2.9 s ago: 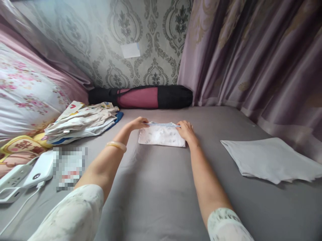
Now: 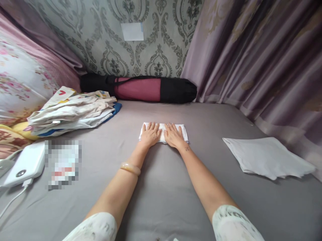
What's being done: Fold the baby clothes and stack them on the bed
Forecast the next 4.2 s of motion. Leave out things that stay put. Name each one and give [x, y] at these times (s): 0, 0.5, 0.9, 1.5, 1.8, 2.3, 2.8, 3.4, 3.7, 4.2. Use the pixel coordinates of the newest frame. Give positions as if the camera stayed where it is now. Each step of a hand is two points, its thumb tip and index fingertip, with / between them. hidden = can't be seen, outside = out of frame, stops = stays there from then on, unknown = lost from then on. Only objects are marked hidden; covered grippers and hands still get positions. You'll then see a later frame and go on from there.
left hand: [161, 130]/[159, 125] [158, 129]/[154, 124] [155, 129]/[151, 123] [150, 127]/[146, 122] [153, 127]/[152, 121] [150, 127]/[151, 121] [144, 124]/[147, 120] [139, 123]/[142, 118] [137, 123]/[140, 118] [136, 122]/[139, 117]
right hand: [165, 131]/[165, 125] [167, 130]/[169, 125] [170, 130]/[173, 125] [175, 128]/[179, 123] [171, 129]/[175, 123] [162, 129]/[164, 123] [156, 129]/[159, 123] [148, 129]/[152, 124] [146, 128]/[150, 122] [140, 131]/[143, 123]

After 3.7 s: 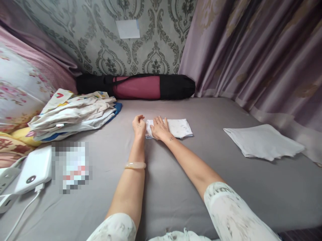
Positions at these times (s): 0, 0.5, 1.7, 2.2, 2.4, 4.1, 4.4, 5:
white baby garment with blue trim: [168, 129] [168, 129] [169, 129] [170, 129] [170, 129] [169, 129] [183, 127] [262, 137]
left hand: [141, 120]/[143, 116] [140, 120]/[143, 115] [167, 125]/[163, 119] [166, 126]/[161, 120] [166, 126]/[160, 121] [152, 127]/[149, 129] unknown
right hand: [150, 125]/[153, 119] [145, 128]/[147, 121] [171, 125]/[171, 119] [174, 125]/[176, 120] [175, 125]/[177, 120] [186, 128]/[186, 128] [202, 128]/[201, 129] [290, 133]/[286, 134]

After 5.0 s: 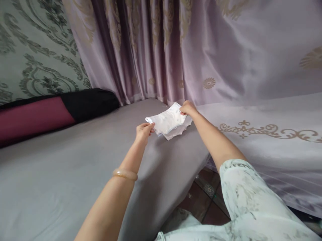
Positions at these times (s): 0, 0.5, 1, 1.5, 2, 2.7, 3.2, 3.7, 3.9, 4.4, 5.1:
white baby garment with blue trim: [168, 121] [177, 118] [177, 120] [176, 121] [176, 122] [172, 121] [168, 123] [144, 132] [126, 139] stops
left hand: [155, 123]/[153, 126] [166, 124]/[165, 128] [165, 127]/[163, 127] [168, 128]/[160, 125] [167, 132]/[167, 130] [148, 142]/[149, 143] [105, 153]/[103, 157] [76, 163]/[77, 165] [76, 162]/[76, 166] outside outside
right hand: [181, 111]/[181, 112] [185, 109]/[185, 110] [186, 111]/[185, 109] [182, 116]/[184, 112] [181, 117]/[182, 115] [164, 121]/[167, 117] [161, 121]/[165, 114] [148, 120]/[144, 114] [119, 139]/[117, 140] [96, 153]/[98, 154] [96, 153]/[97, 154]

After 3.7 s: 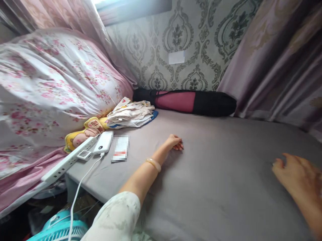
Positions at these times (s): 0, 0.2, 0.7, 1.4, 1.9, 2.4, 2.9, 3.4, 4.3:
pale pink patterned long-sleeve baby shirt: [133, 111] [133, 111] [133, 111] [134, 111] [138, 109] [165, 116] [174, 130] [180, 132] [209, 137]
left hand: [182, 141]/[183, 142] [183, 140]/[182, 142] [136, 112]/[137, 112] [125, 116]/[122, 110] [134, 99]/[134, 102] [167, 111]/[166, 113] [201, 136]/[196, 140] [190, 145]/[190, 134] [185, 133]/[185, 130]
right hand: [280, 158]/[273, 144] [218, 148]/[213, 146] [195, 144]/[194, 145] [195, 143]/[194, 145] [195, 144]/[194, 145] [195, 144]/[193, 145] [192, 142]/[195, 127] [202, 138]/[204, 139] [231, 137]/[232, 134]

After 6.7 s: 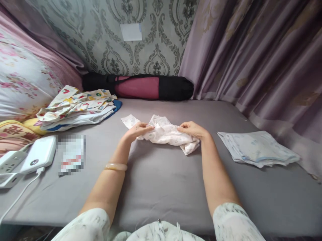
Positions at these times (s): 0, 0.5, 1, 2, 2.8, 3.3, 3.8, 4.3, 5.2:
pale pink patterned long-sleeve baby shirt: [165, 133] [165, 131] [157, 119] [156, 113] [159, 104] [159, 109] [159, 123] [160, 151] [159, 142]
left hand: [156, 128]/[150, 133] [146, 124]/[145, 127] [129, 93]/[129, 94] [126, 68]/[125, 71] [133, 66]/[131, 69] [129, 70]/[130, 76] [103, 74]/[106, 78] [139, 112]/[138, 116] [145, 114]/[144, 116]
right hand: [176, 129]/[180, 131] [182, 131]/[183, 130] [194, 103]/[191, 103] [195, 75]/[193, 76] [201, 71]/[200, 76] [196, 74]/[194, 82] [212, 84]/[209, 87] [183, 113]/[183, 115] [174, 117]/[174, 118]

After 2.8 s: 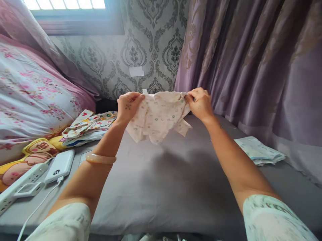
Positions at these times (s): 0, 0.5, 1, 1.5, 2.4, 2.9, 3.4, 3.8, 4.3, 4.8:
pale pink patterned long-sleeve baby shirt: [159, 117] [159, 120] [159, 128] [161, 157] [161, 153] [161, 150] [161, 151] [161, 150] [161, 148] [161, 147]
left hand: [141, 95]/[140, 96] [139, 97]/[139, 100] [128, 101]/[128, 103] [144, 125]/[143, 128] [147, 129]/[147, 131] [148, 127]/[147, 128] [155, 126]/[154, 127] [154, 126]/[153, 126] [167, 130]/[169, 130] [175, 131]/[177, 132]
right hand: [184, 95]/[184, 98] [182, 97]/[182, 102] [187, 102]/[188, 104] [178, 124]/[178, 125] [172, 129]/[173, 130] [172, 127]/[172, 127] [166, 126]/[166, 126] [166, 126]/[166, 126] [192, 143]/[195, 147] [193, 150]/[194, 150]

